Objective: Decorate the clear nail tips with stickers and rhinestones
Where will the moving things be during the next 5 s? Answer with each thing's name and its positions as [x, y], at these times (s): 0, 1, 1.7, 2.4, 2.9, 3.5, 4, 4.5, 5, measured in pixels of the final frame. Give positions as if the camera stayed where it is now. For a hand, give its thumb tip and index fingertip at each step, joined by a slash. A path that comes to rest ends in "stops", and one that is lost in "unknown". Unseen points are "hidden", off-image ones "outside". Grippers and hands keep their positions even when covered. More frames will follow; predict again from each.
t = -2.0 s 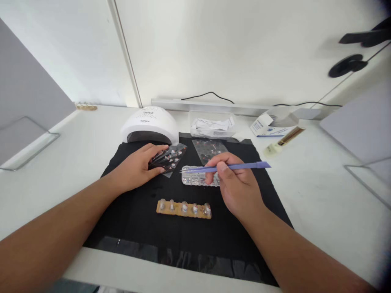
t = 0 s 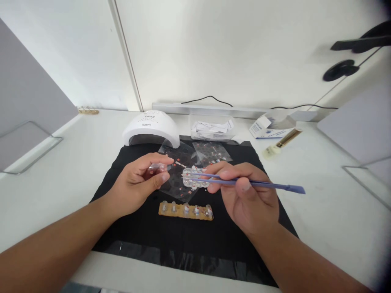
purple tweezers: [246, 183] [257, 157] [264, 151] [262, 149] [253, 145] [249, 146] [258, 154] [264, 170] [265, 192]
clear nail sticker sheet: [177, 172] [154, 161] [158, 164] [148, 159] [148, 159] [148, 159] [148, 159] hidden hidden
clear nail sticker sheet: [212, 152] [212, 152] [212, 152] [212, 152] [213, 151] [215, 152] [198, 168] [182, 176] [188, 170]
left hand: [167, 174]/[172, 163] [154, 156]/[152, 141] [169, 167]/[178, 156] [220, 164]/[212, 140] [213, 158]/[210, 137] [212, 158]/[210, 138] [184, 160]/[180, 134] [181, 170]/[181, 157] [181, 174]/[174, 151]
right hand: [242, 178]/[223, 178] [252, 148]/[241, 147] [257, 139]/[250, 137] [257, 141]/[249, 138] [252, 140]/[244, 138] [244, 139]/[236, 139] [250, 147]/[238, 147] [264, 167]/[254, 165] [251, 189]/[241, 184]

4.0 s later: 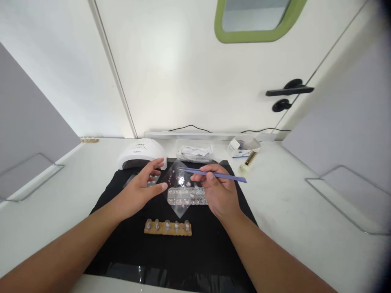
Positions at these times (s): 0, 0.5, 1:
purple tweezers: [214, 175] [204, 187] [203, 203]
clear nail sticker sheet: [180, 187] [164, 195] [168, 190]
left hand: [165, 181]/[163, 160] [160, 190]/[160, 180] [159, 194]/[154, 176]
right hand: [207, 171]/[201, 170] [204, 186]/[198, 184] [198, 201]/[189, 198]

